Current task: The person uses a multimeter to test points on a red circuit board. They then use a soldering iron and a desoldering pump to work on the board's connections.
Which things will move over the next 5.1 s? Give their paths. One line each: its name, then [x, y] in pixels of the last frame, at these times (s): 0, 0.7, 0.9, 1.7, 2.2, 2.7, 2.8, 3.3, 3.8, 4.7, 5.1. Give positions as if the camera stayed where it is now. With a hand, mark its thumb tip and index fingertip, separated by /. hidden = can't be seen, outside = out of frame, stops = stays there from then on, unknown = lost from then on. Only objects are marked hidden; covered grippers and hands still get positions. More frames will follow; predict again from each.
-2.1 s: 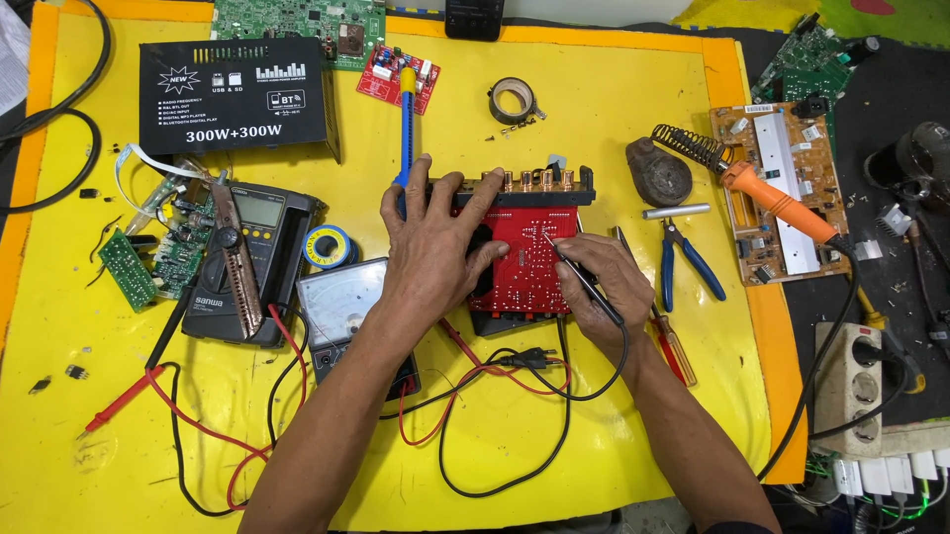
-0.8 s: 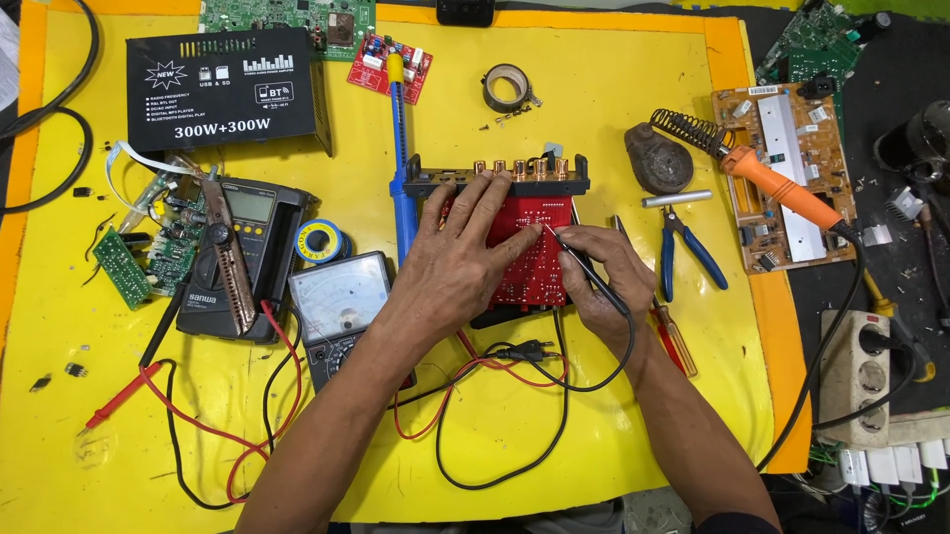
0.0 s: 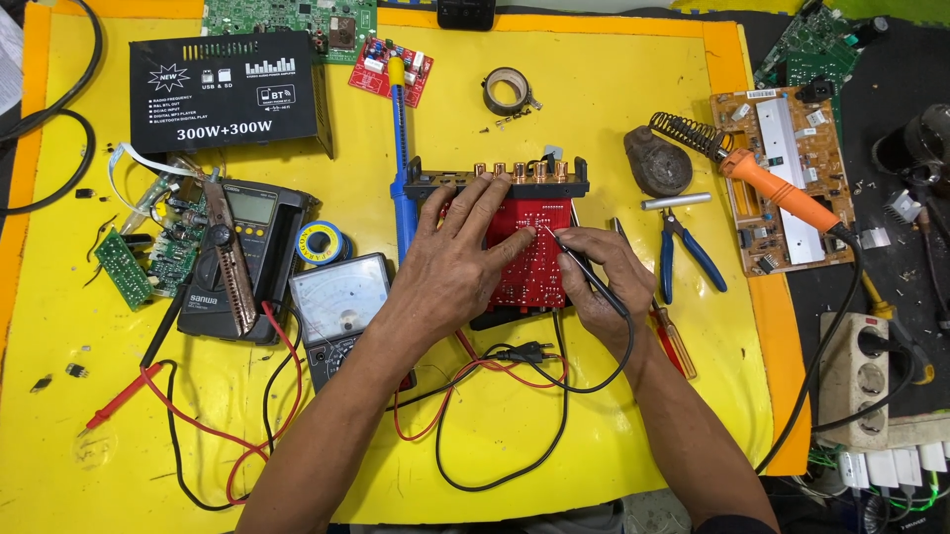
black multimeter probe: [589, 274] [626, 273] [636, 270] [613, 272] [606, 280] [612, 281] [612, 282] [612, 292] stops
red multimeter probe: [465, 344] hidden hidden [485, 241] [500, 251] [505, 254] [503, 253] [500, 256] [499, 267] [496, 276] [495, 276]
left hand: [498, 255]/[528, 238] [445, 338]/[465, 323] [459, 348]/[471, 333] [469, 248]/[483, 232] [475, 258]/[488, 245] [489, 265]/[496, 248] [487, 266]/[495, 249] [483, 265]/[493, 250] [481, 267]/[496, 260] stops
right hand: [562, 254]/[565, 241] [603, 238]/[598, 228] [612, 239]/[608, 229] [588, 249]/[590, 235] [575, 256]/[578, 244] [581, 256]/[579, 248] [579, 256]/[580, 250] [568, 269]/[570, 266] stops

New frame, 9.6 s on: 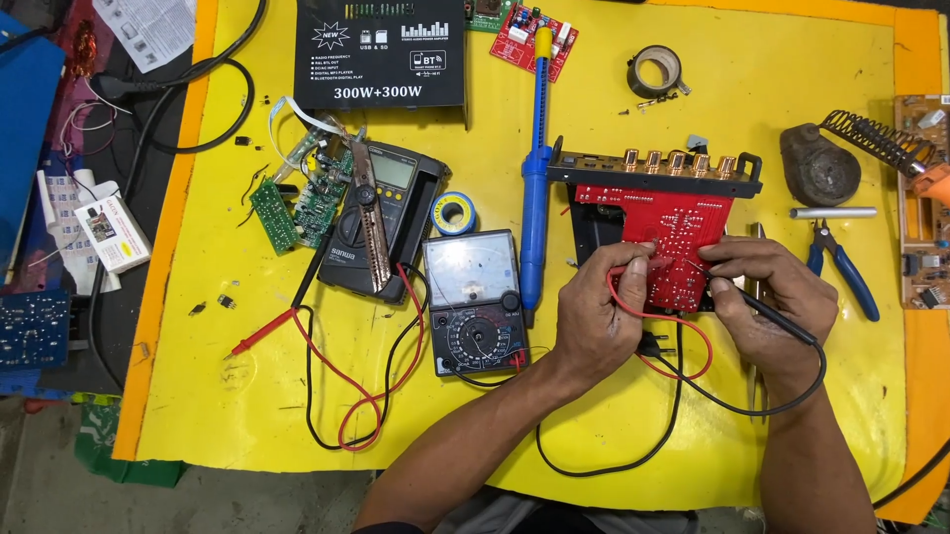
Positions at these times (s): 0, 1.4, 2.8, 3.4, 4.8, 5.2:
black multimeter probe: [766, 311] [764, 312] [764, 314] [747, 309] stops
right hand: [715, 274]/[719, 273] [713, 274]/[715, 270] [715, 275]/[717, 274] [700, 272]/[705, 268] stops

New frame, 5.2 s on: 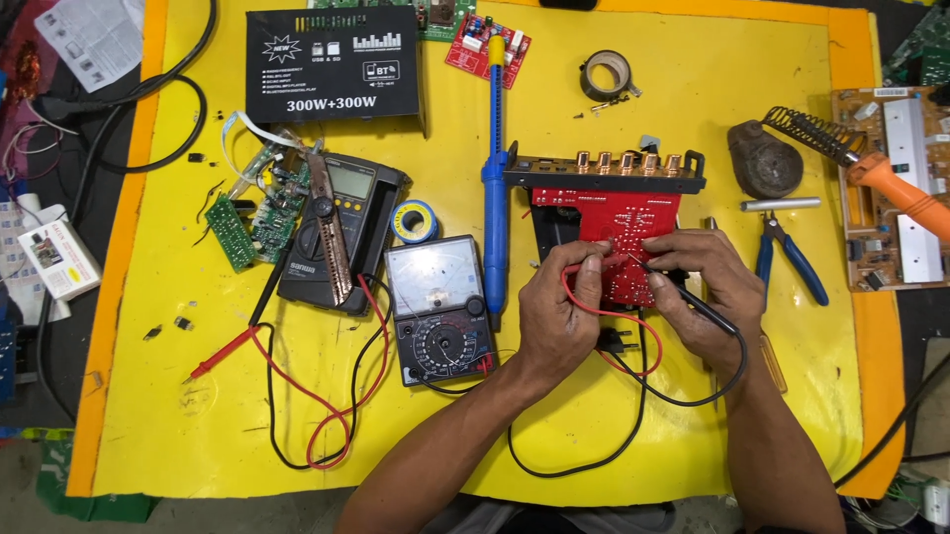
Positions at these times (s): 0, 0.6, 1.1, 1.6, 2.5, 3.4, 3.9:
black multimeter probe: [695, 303] [712, 277] [691, 282] stops
red multimeter probe: [603, 263] [596, 242] [595, 248] stops
right hand: [650, 270]/[652, 264] [683, 251]/[690, 236] [655, 253]/[663, 243] stops

